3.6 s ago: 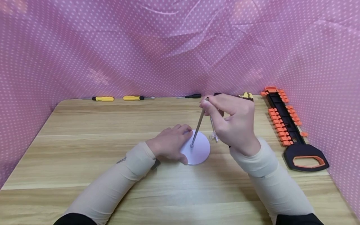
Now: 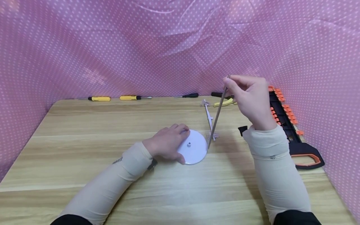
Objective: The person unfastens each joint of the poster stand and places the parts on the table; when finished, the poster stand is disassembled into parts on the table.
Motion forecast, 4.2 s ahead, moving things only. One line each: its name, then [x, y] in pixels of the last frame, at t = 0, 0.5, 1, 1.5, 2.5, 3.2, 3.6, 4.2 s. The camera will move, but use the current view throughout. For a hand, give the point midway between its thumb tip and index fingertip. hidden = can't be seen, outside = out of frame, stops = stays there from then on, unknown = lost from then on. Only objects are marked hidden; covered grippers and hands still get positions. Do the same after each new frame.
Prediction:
silver metal rod: [219, 112] [218, 119] [218, 123] [220, 119] [221, 127] [220, 130] [220, 132] [219, 135]
right hand: [220, 79] [219, 81] [220, 84] [219, 85] [216, 95] [214, 100] [215, 103] [214, 107]

